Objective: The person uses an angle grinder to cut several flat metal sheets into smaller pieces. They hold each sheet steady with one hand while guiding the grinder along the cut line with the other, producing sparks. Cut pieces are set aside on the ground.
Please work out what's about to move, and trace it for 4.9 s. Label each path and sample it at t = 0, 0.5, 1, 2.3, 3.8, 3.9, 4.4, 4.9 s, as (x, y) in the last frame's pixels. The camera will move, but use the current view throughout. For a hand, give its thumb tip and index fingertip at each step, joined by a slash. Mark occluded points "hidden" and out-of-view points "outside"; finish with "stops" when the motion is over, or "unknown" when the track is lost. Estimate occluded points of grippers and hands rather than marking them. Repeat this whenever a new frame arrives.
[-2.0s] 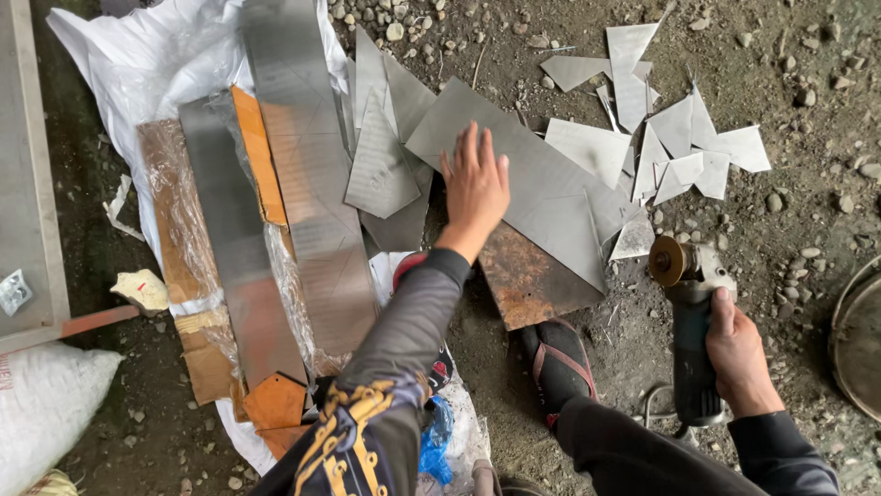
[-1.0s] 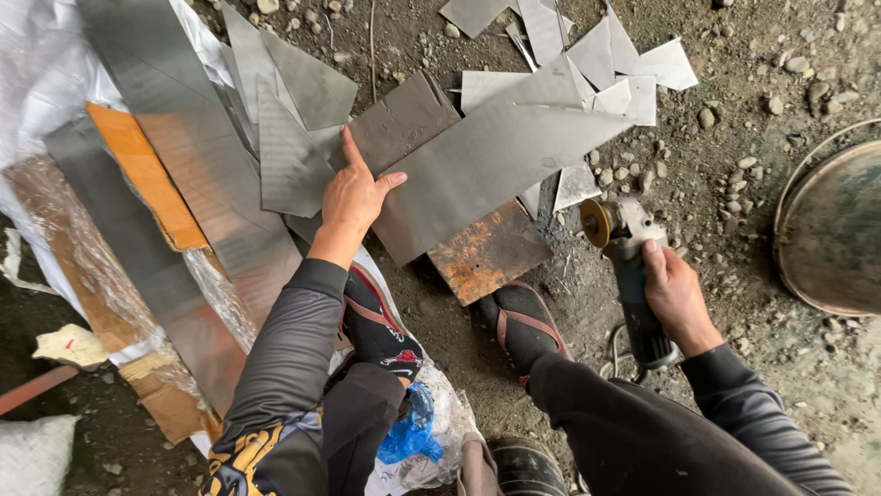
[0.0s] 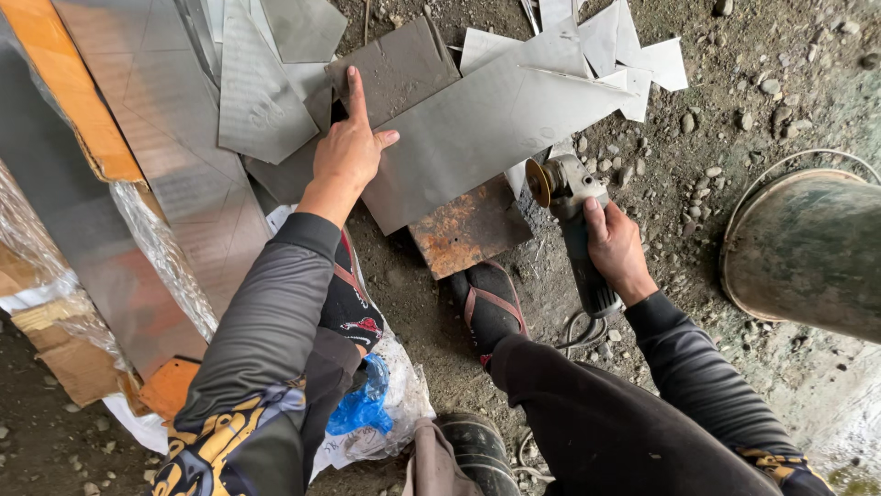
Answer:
angle grinder: (580, 229) (578, 220) (578, 213) (578, 199) (577, 187) (575, 184) (573, 180) (575, 175)
right hand: (592, 201)/(589, 215) (588, 189)/(586, 204) (589, 184)/(585, 199) (588, 175)/(579, 188) (584, 159)/(583, 181) (583, 155)/(583, 179) (580, 150)/(571, 172) (579, 145)/(575, 162)

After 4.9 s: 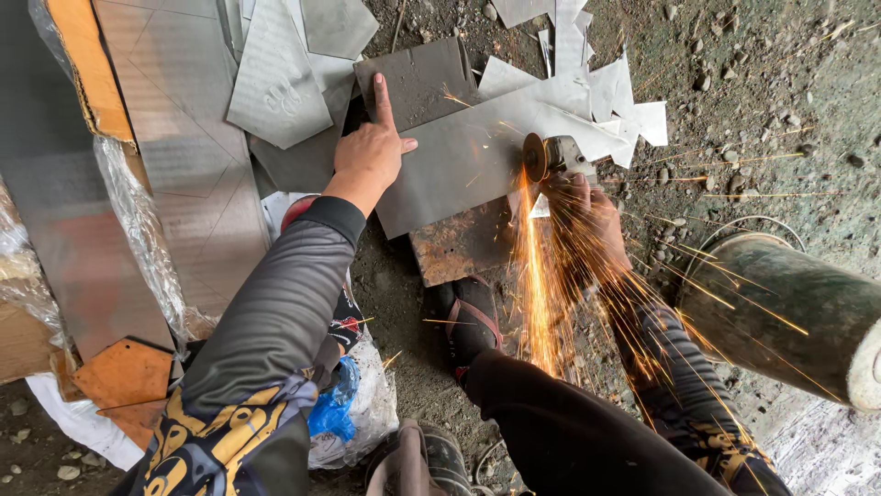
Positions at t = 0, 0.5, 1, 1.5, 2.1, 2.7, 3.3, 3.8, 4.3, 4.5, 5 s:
angle grinder: (569, 205) (568, 200) (569, 196) (570, 203) (570, 228) (569, 227) (569, 218) (569, 210) stops
right hand: (578, 178)/(568, 194) (581, 173)/(567, 191) (580, 165)/(572, 185) (581, 175)/(576, 198) (583, 203)/(575, 222) (580, 202)/(573, 219) (579, 190)/(574, 209) (581, 183)/(571, 203) stops

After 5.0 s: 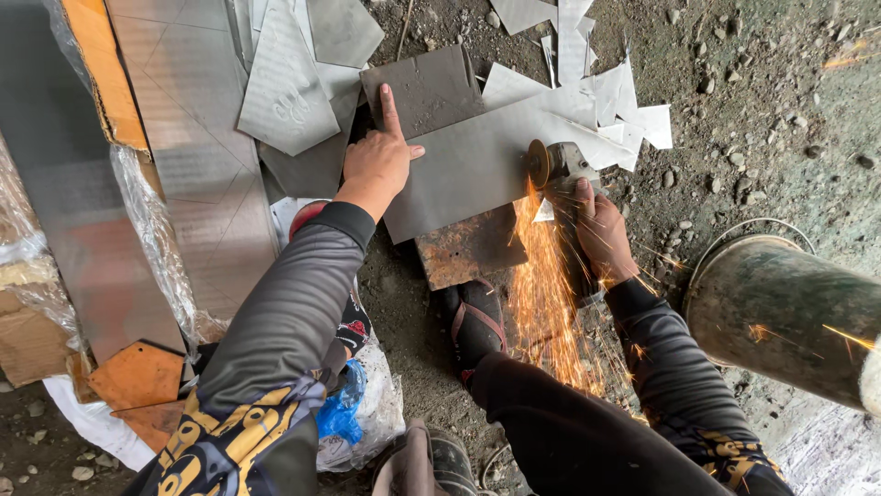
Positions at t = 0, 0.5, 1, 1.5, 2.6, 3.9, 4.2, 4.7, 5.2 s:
angle grinder: (573, 211) (570, 210) (569, 210) (568, 207) (588, 296) (569, 313) (569, 316) (561, 320) (561, 316)
long silver metal sheet with pointed end: (496, 154) (495, 156) (495, 157) (495, 158) (494, 164) (528, 159) (524, 159) (510, 170) (504, 180)
left hand: (421, 151)/(378, 86) (421, 151)/(378, 86) (420, 151)/(378, 86) (420, 153)/(378, 87) (411, 150)/(371, 86) (470, 201)/(443, 189) (477, 207)/(474, 160) (468, 219)/(465, 167) (467, 216)/(462, 164)
right hand: (584, 183)/(574, 203) (582, 183)/(578, 208) (580, 181)/(579, 208) (580, 179)/(577, 208) (612, 267)/(589, 277) (590, 289)/(571, 302) (590, 292)/(575, 304) (573, 295)/(568, 297) (571, 292)/(569, 298)

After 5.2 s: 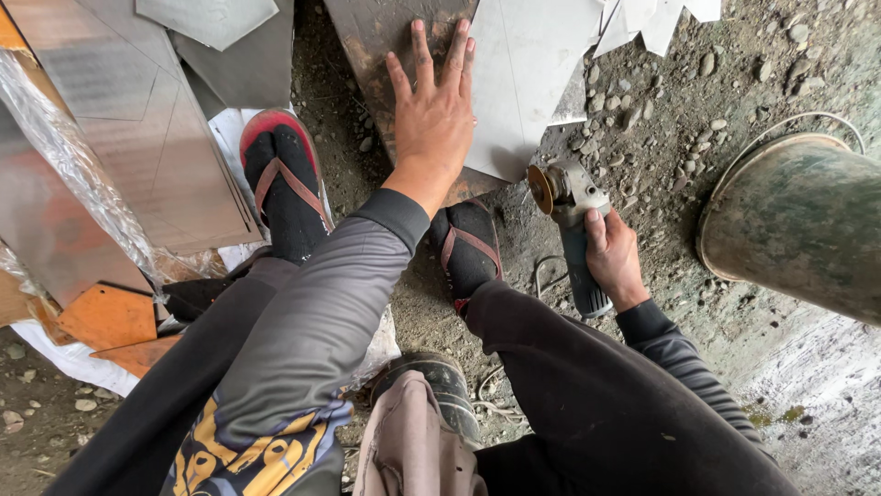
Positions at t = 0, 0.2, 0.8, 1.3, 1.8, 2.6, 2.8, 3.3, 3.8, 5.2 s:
angle grinder: (577, 236) (578, 232) (578, 228) (578, 226) (577, 223) (578, 225) (577, 223) (580, 216) (581, 210) (577, 198)
left hand: (474, 114)/(471, 40) (475, 115)/(472, 39) (444, 101)/(464, 41) (444, 100)/(457, 54) (453, 100)/(455, 61) (448, 101)/(450, 71) (446, 102)/(449, 74) (447, 102)/(452, 73) (450, 97)/(449, 69) (446, 100)/(443, 88)
right hand: (594, 210)/(587, 214) (594, 208)/(587, 209) (595, 203)/(586, 206) (594, 200)/(589, 207) (591, 197)/(588, 211) (593, 197)/(588, 206) (592, 196)/(587, 202) (595, 187)/(592, 194) (592, 182)/(598, 198) (589, 168)/(584, 178)

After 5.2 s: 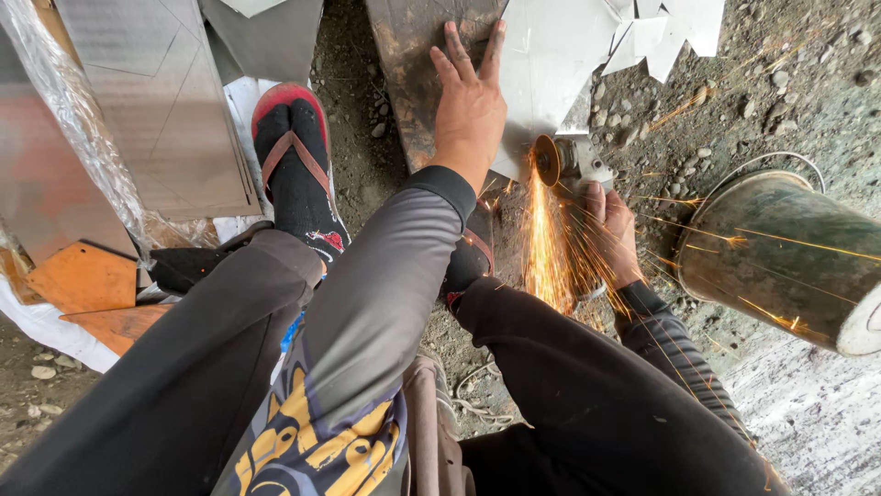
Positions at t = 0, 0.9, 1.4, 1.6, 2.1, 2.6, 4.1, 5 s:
angle grinder: (578, 212) (579, 207) (578, 208) (579, 206) (579, 205) (578, 199) (577, 192) (575, 191)
right hand: (596, 184)/(586, 194) (598, 180)/(586, 194) (595, 179)/(592, 196) (597, 177)/(592, 193) (595, 177)/(590, 192) (597, 170)/(588, 185) (594, 161)/(585, 173) (593, 159)/(590, 181)

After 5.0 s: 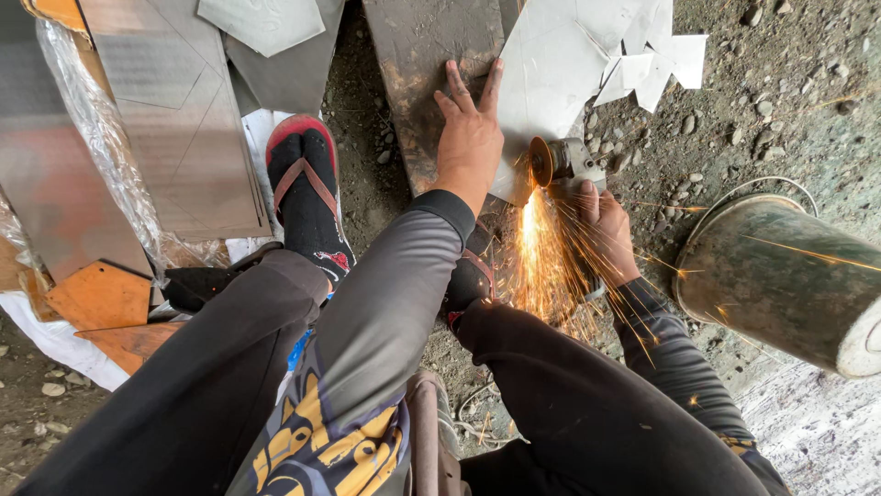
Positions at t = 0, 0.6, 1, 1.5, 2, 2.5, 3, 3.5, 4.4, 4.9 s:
angle grinder: (573, 214) (574, 208) (573, 206) (573, 205) (572, 202) (573, 202) (574, 200) (573, 199) (573, 196) (573, 192)
right hand: (589, 184)/(587, 204) (588, 181)/(578, 193) (587, 178)/(577, 194) (586, 173)/(575, 187) (589, 172)/(580, 184) (588, 171)/(583, 191) (589, 171)/(580, 185) (589, 168)/(579, 181) stops

